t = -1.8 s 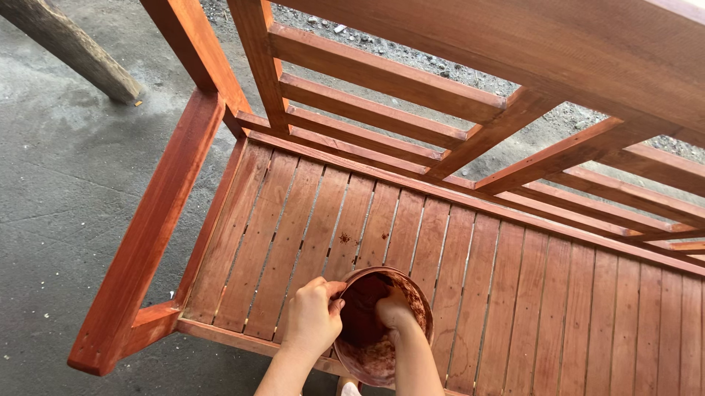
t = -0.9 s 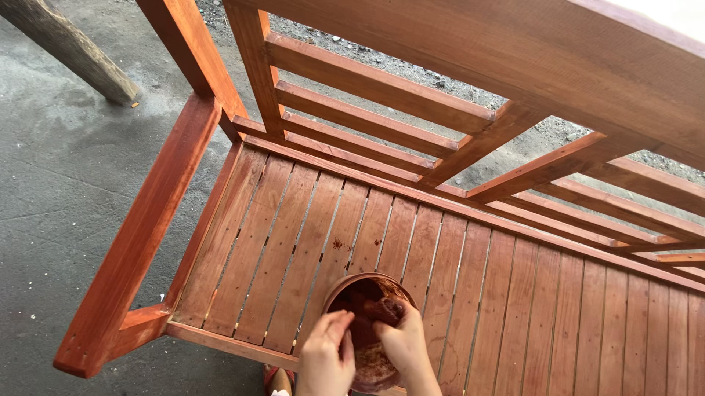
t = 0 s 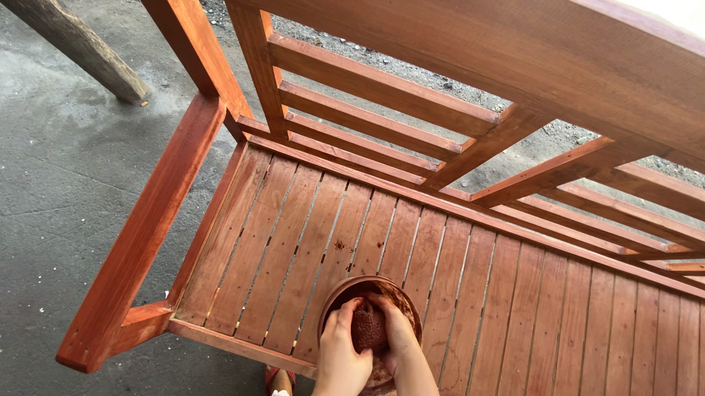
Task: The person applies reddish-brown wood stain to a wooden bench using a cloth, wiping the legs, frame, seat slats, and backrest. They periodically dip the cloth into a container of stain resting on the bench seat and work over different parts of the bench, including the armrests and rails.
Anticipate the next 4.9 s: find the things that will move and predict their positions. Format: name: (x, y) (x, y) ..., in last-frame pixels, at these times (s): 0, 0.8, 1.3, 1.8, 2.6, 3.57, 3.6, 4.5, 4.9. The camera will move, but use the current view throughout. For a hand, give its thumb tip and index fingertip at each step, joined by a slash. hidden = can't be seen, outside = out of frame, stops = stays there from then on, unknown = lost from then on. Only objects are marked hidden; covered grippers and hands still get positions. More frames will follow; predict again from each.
dark brown stain-soaked cloth: (369, 327) (368, 324) (366, 308) (367, 307) (374, 313) (366, 296) (366, 297) (373, 315) (375, 317)
left hand: (366, 349)/(354, 299) (359, 299)/(356, 301) (362, 293)/(362, 298) (361, 291)/(363, 298) (352, 285)/(357, 298) (342, 281)/(352, 292) (341, 282)/(352, 292) (341, 290)/(362, 292) (355, 291)/(362, 301)
right hand: (377, 296)/(365, 298) (377, 303)/(368, 307) (370, 295)/(366, 301) (376, 291)/(370, 299) (379, 299)/(370, 295) (366, 286)/(371, 288) (366, 286)/(371, 288) (386, 289)/(378, 292) (383, 292)/(380, 284)

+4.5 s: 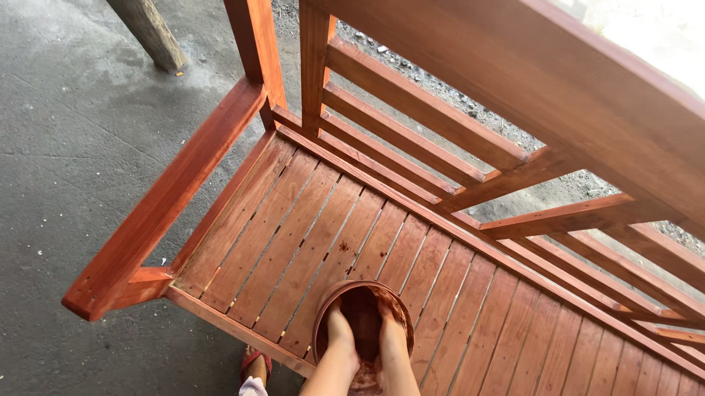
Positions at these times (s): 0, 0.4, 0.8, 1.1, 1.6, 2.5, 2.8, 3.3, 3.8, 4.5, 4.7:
dark brown stain-soaked cloth: (365, 327) (368, 329) (365, 325) (392, 296) outside outside (625, 100) outside (622, 121) outside outside
left hand: (339, 296)/(357, 302) (353, 300)/(357, 311) (348, 291)/(360, 299) (367, 265)/(362, 269) (357, 131)/(343, 126) (346, 112)/(324, 98) (439, 144)/(425, 130) (504, 211)/(491, 196) (441, 155)/(435, 143) (304, 159)/(301, 142) (353, 164)/(348, 145)
right hand: (383, 304)/(374, 305) (381, 306)/(378, 298) (375, 304)/(374, 294) (386, 293)/(401, 266) outside outside (595, 126)/(623, 78) outside (575, 136)/(623, 119) outside (366, 18)/outside

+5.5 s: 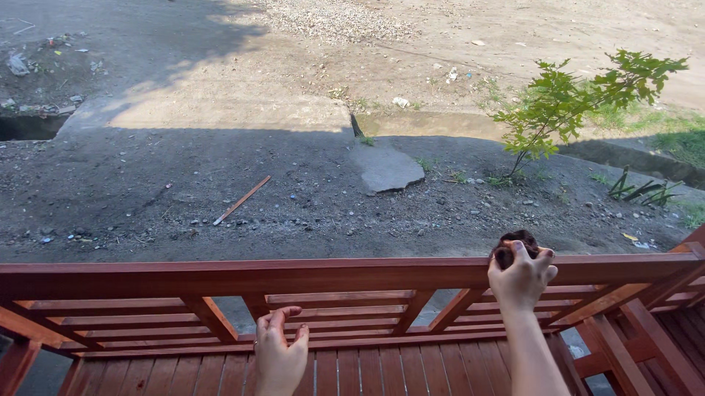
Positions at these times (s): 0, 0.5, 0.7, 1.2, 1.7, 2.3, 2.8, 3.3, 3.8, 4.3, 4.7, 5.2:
dark brown stain-soaked cloth: (514, 249) (281, 252) (309, 258) (489, 256) (645, 250) (393, 257) (553, 257) (665, 257) (611, 262) (644, 247) (667, 252) (660, 241)
left hand: (304, 325)/(297, 309) (260, 296)/(259, 287) (290, 292)/(285, 279) (403, 301)/(396, 263) (452, 313)/(437, 276) (384, 332)/(363, 299) (452, 312)/(435, 280) (515, 310)/(496, 279) (543, 293)/(533, 265) (570, 307)/(557, 274) (594, 311)/(580, 277) (593, 310)/(578, 277)
right hand: (495, 260)/(508, 246) (274, 275)/(280, 252) (301, 282)/(305, 254) (476, 272)/(483, 252) (624, 261)/(639, 247) (392, 282)/(394, 256) (543, 275)/(546, 253) (645, 268)/(655, 252) (608, 282)/(607, 260) (632, 259)/(636, 243) (652, 264)/(660, 247) (636, 256)/(653, 235)

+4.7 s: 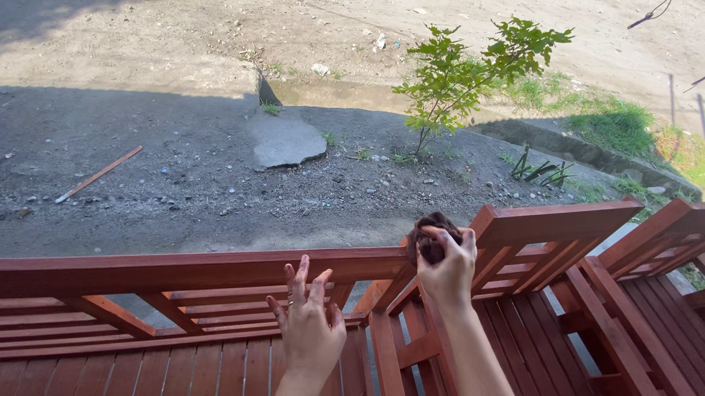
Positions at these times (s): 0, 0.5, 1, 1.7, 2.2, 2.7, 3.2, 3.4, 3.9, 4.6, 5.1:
dark brown stain-soaked cloth: (434, 238) (433, 226) (444, 265) (398, 277) (312, 302) (420, 297) (337, 299) (449, 289) (348, 288) (176, 273) (440, 265)
left hand: (330, 309)/(326, 268) (337, 307)/(330, 268) (262, 339)/(258, 300) (235, 319)/(234, 286) (205, 333)/(203, 295) (230, 331)/(227, 292) (228, 326)/(220, 286) (243, 330)/(235, 290) (182, 338)/(165, 299) (91, 356)/(44, 327) (186, 341)/(153, 316)
right hand: (420, 251)/(427, 232) (408, 243)/(430, 218) (424, 252)/(449, 266) (381, 264)/(413, 282) (301, 292)/(339, 301) (414, 291)/(441, 305) (330, 292)/(358, 296) (442, 280)/(465, 289) (335, 280)/(370, 290) (177, 303)/(166, 285) (432, 284)/(422, 274)

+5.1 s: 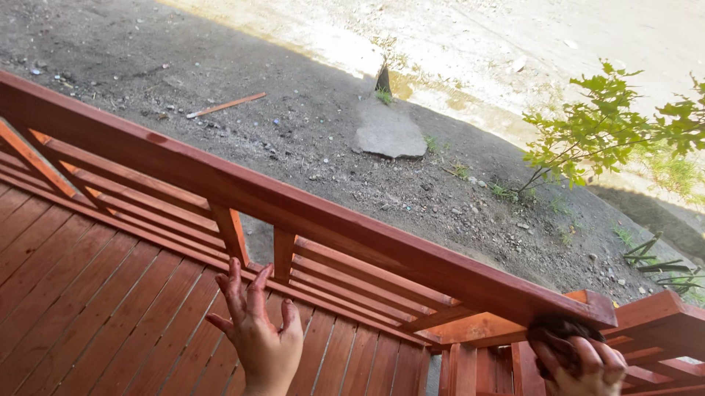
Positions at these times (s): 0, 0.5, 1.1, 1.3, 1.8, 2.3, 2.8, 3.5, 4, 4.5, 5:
dark brown stain-soaked cloth: (562, 341) (268, 223) (508, 323) (563, 342) (292, 228) (135, 173) (402, 276) outside (222, 197) (400, 224) (28, 73)
left hand: (286, 303)/(270, 267) (182, 327)/(154, 290) (300, 303)/(287, 266) (317, 305)/(305, 267) (179, 305)/(158, 267) (49, 288)/(24, 247) (137, 270)/(122, 231) outside (47, 245)/(27, 199) (108, 258)/(93, 210) (7, 245)/outside
right hand: (540, 356)/(535, 341) (262, 257)/(245, 243) (504, 344)/(480, 328) (542, 354)/(537, 347) (284, 252)/(274, 242) (135, 200)/(118, 190) (393, 291)/(379, 274) outside (222, 224)/(206, 208) (385, 230)/(398, 202) (19, 102)/(13, 59)

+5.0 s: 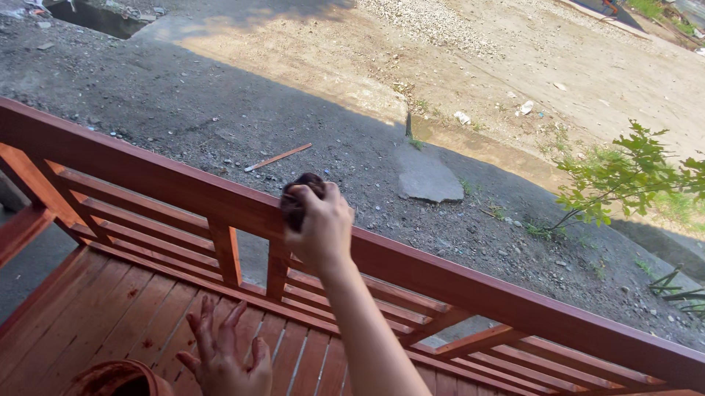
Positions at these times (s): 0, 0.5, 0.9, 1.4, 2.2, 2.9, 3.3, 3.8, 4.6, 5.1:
dark brown stain-soaked cloth: (302, 200) (235, 208) (485, 300) (357, 269) (354, 283) (445, 297) (186, 200) (99, 178) (260, 217) outside
left hand: (258, 345)/(243, 307) (187, 346)/(168, 309) (277, 347)/(264, 302) (226, 346)/(216, 304) (218, 332)/(209, 289) (228, 331)/(220, 287) (98, 307)/(85, 274) (63, 296)/(49, 253) (72, 285)/(64, 239) outside
right hand: (291, 224)/(295, 191) (233, 234)/(216, 224) (465, 313)/(463, 303) (344, 290)/(342, 287) (351, 307)/(341, 297) (427, 303)/(435, 291) (162, 219)/(154, 207) (92, 204)/(78, 192) (249, 235)/(238, 215) outside

